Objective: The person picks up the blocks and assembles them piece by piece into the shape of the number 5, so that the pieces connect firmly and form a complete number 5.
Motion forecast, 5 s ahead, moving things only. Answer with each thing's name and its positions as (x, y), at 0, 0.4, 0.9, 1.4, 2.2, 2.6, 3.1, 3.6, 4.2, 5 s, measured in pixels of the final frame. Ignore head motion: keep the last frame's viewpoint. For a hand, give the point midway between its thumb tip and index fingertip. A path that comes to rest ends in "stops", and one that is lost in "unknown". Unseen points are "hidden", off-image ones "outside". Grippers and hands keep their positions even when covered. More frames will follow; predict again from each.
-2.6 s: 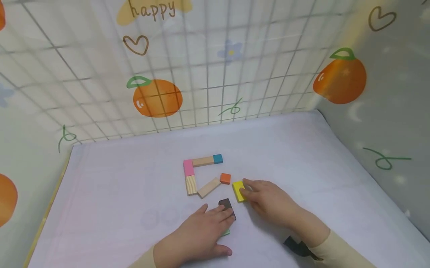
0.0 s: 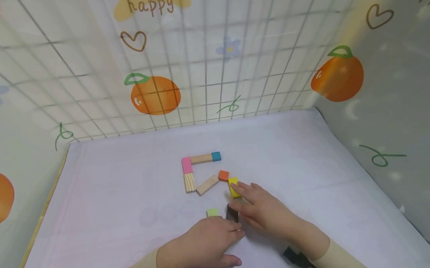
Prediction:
dark brown rectangular block: (232, 214) (233, 214) (239, 211) (240, 209) stops
magenta rectangular block: hidden hidden hidden hidden hidden hidden (206, 238) (225, 261) (243, 251) (227, 231)
green square block: (221, 228) (221, 228) (221, 228) (221, 228) (221, 228) (221, 228) (221, 228) (221, 228) (221, 228) (213, 222)
left hand: (252, 242) (251, 244) (251, 242) (250, 240) (251, 239) (249, 236) (218, 241) (231, 267) outside (240, 259)
right hand: (247, 207) (253, 215) (259, 214) (261, 212) unknown

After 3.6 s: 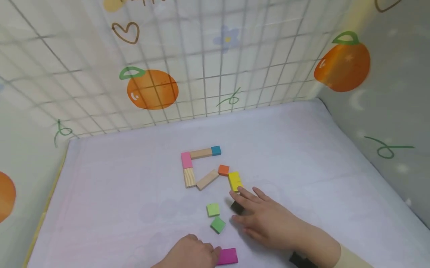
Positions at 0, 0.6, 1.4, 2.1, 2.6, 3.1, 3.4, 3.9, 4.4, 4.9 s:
magenta rectangular block: (226, 256) (243, 246) (227, 227) (229, 222) stops
green square block: (218, 225) (218, 225) (211, 218) (212, 216) (212, 216) (212, 216) (212, 216) (210, 219) (210, 234) (210, 235)
left hand: (231, 263) outside (241, 254) (240, 245) (239, 245) (237, 248) (238, 244) (223, 242) (222, 250) (222, 246)
right hand: (250, 223) (258, 220) (259, 213) unknown

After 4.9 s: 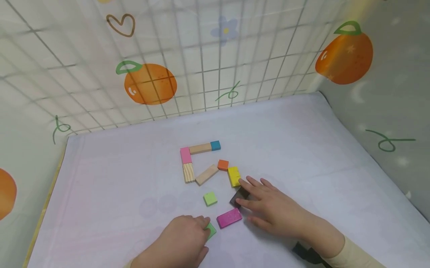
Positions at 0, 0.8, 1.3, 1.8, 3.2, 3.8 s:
light lime square block: (210, 199) (210, 199) (210, 199) (202, 202) (198, 215) (198, 217)
left hand: (222, 241) (229, 242) (230, 236) (218, 212) (211, 229) (218, 235)

